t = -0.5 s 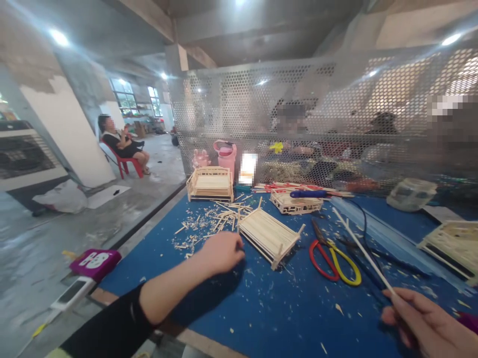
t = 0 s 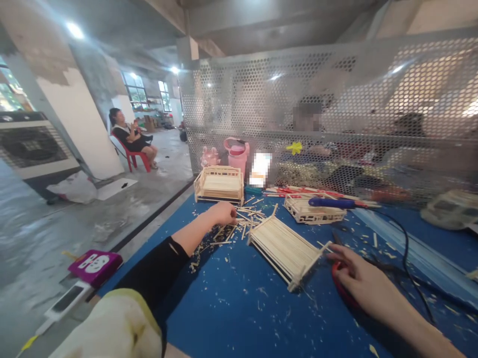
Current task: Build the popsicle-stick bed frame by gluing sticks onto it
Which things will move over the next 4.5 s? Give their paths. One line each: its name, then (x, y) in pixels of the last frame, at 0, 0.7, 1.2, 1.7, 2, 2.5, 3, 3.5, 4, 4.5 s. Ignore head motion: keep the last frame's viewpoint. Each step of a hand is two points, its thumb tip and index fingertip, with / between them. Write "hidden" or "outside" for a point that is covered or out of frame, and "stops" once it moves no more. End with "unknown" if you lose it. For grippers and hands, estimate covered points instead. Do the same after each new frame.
popsicle-stick bed frame: (285, 250) (283, 265) stops
long wooden stick: (329, 251) (362, 268) stops
short wooden stick: hidden hidden (272, 214) (342, 316) (359, 353) outside (330, 311) (323, 293) (321, 292) (340, 352)
left hand: (239, 218)/(238, 213) (238, 213)/(239, 216) (249, 212)/(255, 219) (295, 327)/(298, 336) outside outside (283, 313)/(272, 275) (279, 292)/(266, 255) (279, 289)/(271, 259) (305, 349)/(309, 319)
right hand: (335, 269)/(322, 250) (312, 298)/(309, 292) (354, 275)/(348, 258) (397, 324)/(370, 325) (409, 356)/outside (406, 343)/(386, 302) (378, 318)/(361, 316) (368, 299)/(358, 296) (359, 296)/(348, 292) (384, 342)/(368, 340)

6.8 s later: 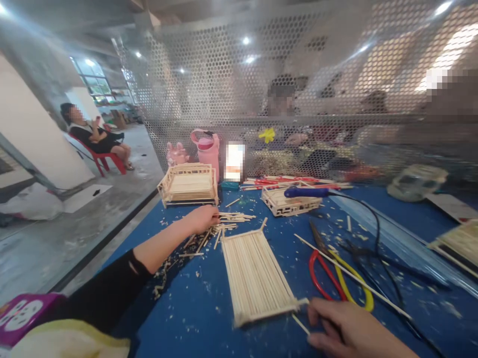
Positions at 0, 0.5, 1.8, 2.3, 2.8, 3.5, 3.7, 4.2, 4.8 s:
popsicle-stick bed frame: (258, 275) (258, 275) (261, 250) (263, 246) stops
long wooden stick: (350, 274) (326, 254) (279, 222) (365, 262) (258, 355) (325, 265) (296, 272) (290, 268) (291, 265)
bunch of thin wooden sticks: (227, 221) (216, 238) (208, 230) (205, 231) (185, 251) stops
left hand: (218, 221)/(215, 223) (201, 234)/(207, 234) (234, 240)/(238, 235) (187, 254)/(192, 258) outside (216, 223)/(216, 239) (227, 243)/(234, 238) (244, 261)/(248, 250) (243, 256)/(248, 253)

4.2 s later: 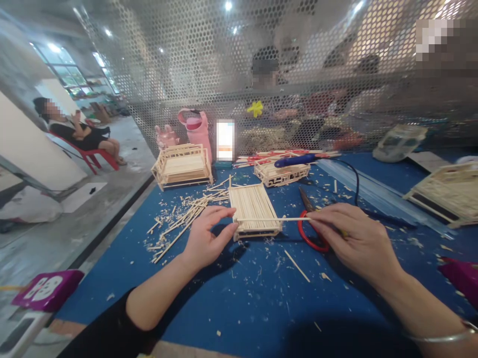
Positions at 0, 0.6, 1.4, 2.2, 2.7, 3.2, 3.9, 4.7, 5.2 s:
long wooden stick: (273, 220) (273, 217) (268, 218) (267, 219) (268, 220) (285, 275) (289, 245) (277, 234) (277, 229)
left hand: (235, 222)/(238, 213) (233, 219)/(239, 216) (232, 221)/(240, 213) (223, 222)/(239, 217) (214, 218)/(229, 206) (279, 276)/(283, 279) (263, 255)/(264, 262) (236, 243)/(237, 227) (235, 233)/(239, 229)
right hand: (313, 220)/(306, 219) (308, 217)/(299, 217) (296, 218)/(288, 220) (297, 219)/(289, 220) (298, 220)/(290, 221) (305, 275)/(287, 275) (323, 248)/(295, 232) (317, 233)/(308, 237) (317, 228)/(308, 232)

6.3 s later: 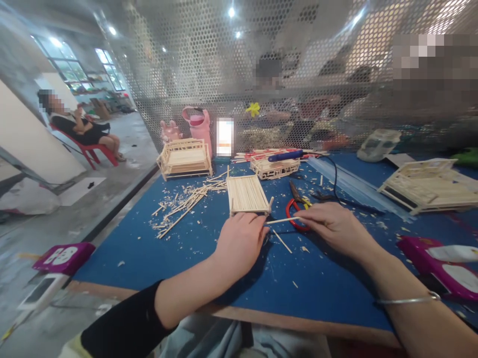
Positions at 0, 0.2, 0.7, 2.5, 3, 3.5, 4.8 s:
long wooden stick: (280, 221) (279, 227) (279, 225) (302, 215) (280, 210) (282, 207) (298, 210)
red and yellow scissors: (298, 205) (298, 205) (297, 206) hidden (311, 241) stops
dark blue-handled cutting pliers: (332, 199) (332, 199) (332, 199) (332, 199) (327, 198) (340, 183) hidden
left hand: (266, 228)/(267, 224) (264, 231)/(264, 242) (259, 234)/(264, 246) (284, 229)/(292, 244) (270, 225)/(273, 236) (273, 221)/(274, 235) (283, 228)/(290, 241)
right hand: (299, 216)/(291, 222) (300, 222)/(292, 221) (296, 212)/(301, 202) unknown

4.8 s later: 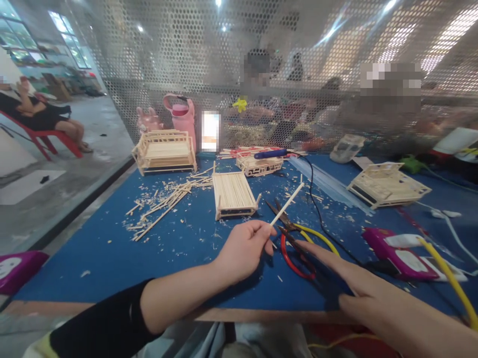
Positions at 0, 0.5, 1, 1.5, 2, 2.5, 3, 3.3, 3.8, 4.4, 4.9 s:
long wooden stick: (284, 208) (290, 219) (292, 215) (261, 247) (258, 252) (256, 240) (241, 202) (238, 200) (236, 199) (238, 196) (239, 195)
red and yellow scissors: (297, 239) (297, 239) (297, 239) (297, 239) (297, 239) (295, 209) (321, 222) stops
dark blue-handled cutting pliers: hidden (301, 251) (305, 251) (301, 230) (273, 230) (286, 216) hidden hidden hidden hidden hidden
left hand: (270, 226)/(276, 238) (274, 233)/(280, 253) (277, 233)/(279, 257) (257, 250)/(270, 261) (251, 253)/(260, 253) (243, 243)/(257, 236) (194, 179)/(201, 170) (211, 201)/(209, 178) (223, 203)/(215, 181) (219, 198)/(217, 184) (219, 196)/(222, 196)

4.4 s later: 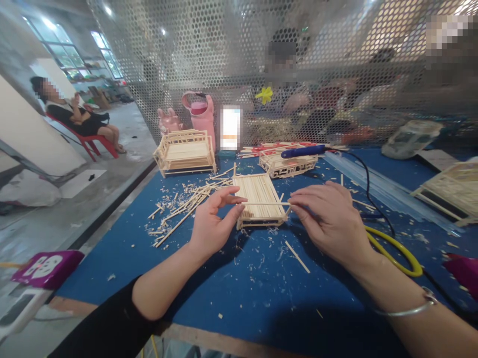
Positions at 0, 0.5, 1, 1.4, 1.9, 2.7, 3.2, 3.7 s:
long wooden stick: (266, 204) (267, 203) (269, 203) (267, 204) (268, 204) (267, 203) (264, 204) (283, 217)
left hand: (243, 205)/(240, 189) (242, 204)/(246, 203) (241, 203)/(246, 204) (241, 203)/(245, 204) (240, 205)/(245, 206) (239, 205)/(244, 206) (232, 205)/(243, 204) (211, 215)/(220, 204)
right hand: (295, 204)/(288, 206) (294, 204)/(287, 206) (298, 205)/(292, 202) (294, 205)/(288, 206) (294, 207)/(288, 207) (297, 206)/(286, 206) (293, 204)/(283, 206) (303, 198)/(294, 201)

